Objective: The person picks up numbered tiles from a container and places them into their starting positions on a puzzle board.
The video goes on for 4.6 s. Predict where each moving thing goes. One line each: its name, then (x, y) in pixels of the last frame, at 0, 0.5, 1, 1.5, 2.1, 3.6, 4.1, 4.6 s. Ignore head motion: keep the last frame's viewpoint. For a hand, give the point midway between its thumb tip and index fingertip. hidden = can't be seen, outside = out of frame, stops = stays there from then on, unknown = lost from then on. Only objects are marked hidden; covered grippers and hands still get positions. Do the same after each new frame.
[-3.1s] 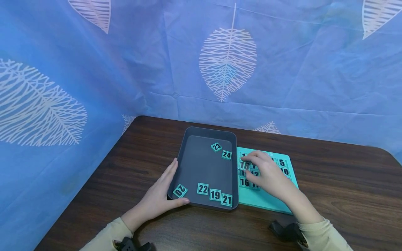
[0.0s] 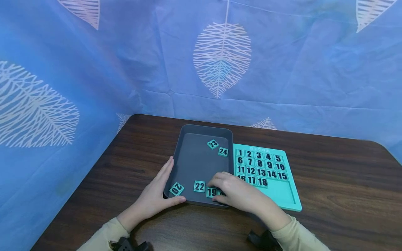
teal number 19 tile: (212, 192) (213, 189) (240, 175) (276, 183) stops
right hand: (214, 194) (215, 190) (243, 177) (277, 183) (277, 184) (194, 181) (179, 187) (182, 188)

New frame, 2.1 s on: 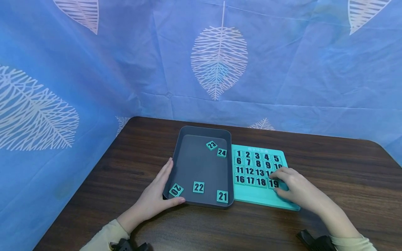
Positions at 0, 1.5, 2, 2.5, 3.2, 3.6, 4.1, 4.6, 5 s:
teal number 20 tile: (176, 190) (176, 190) (176, 190) (176, 190) (179, 189) (189, 183) (230, 171) (283, 180) (286, 185)
right hand: (275, 184) (193, 181) (178, 188) (181, 189) (181, 190) (190, 183) (232, 172) (283, 180) (286, 185)

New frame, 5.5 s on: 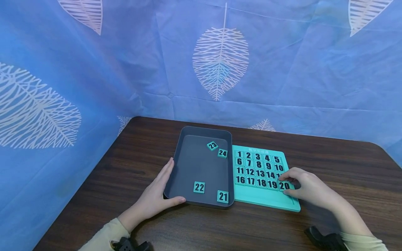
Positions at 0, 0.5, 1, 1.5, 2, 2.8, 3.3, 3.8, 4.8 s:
teal number 21 tile: (223, 197) (223, 197) (223, 197) (223, 197) (223, 197) (223, 197) (223, 197) (223, 197) (218, 187)
right hand: (285, 187) (283, 185) (250, 174) (204, 184) (202, 189) (202, 191) (202, 190) (212, 181) (219, 189)

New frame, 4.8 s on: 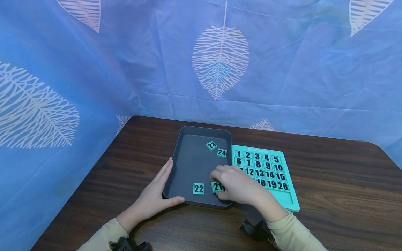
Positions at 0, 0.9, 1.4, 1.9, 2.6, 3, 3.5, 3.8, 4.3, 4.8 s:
teal number 21 tile: (217, 187) (242, 183) (241, 188) stops
teal number 22 tile: (199, 189) (199, 189) (199, 189) (199, 189) (199, 189) (199, 189) (199, 189) (198, 189) (199, 187) (216, 183)
right hand: (219, 189) (242, 184) (241, 190) (240, 190) (235, 180) (214, 183) (203, 188) (203, 190) (205, 189) (222, 184)

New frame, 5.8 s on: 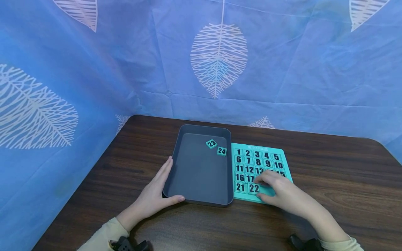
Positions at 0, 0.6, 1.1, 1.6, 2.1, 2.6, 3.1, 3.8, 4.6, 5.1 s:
right hand: (260, 190) (259, 190) (258, 190) (257, 189) (256, 189) (254, 188) (236, 165) (214, 142) (213, 148) (216, 150)

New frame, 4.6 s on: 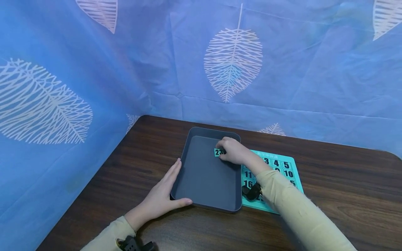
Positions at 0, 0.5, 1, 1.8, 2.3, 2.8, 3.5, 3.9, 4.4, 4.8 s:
teal number 23 tile: (219, 152) (223, 154) (249, 172) (273, 197) (274, 199) stops
right hand: (222, 152) (225, 155) (250, 174) (274, 197) (276, 202) (274, 201) (268, 199) (267, 185) (250, 161) (234, 152)

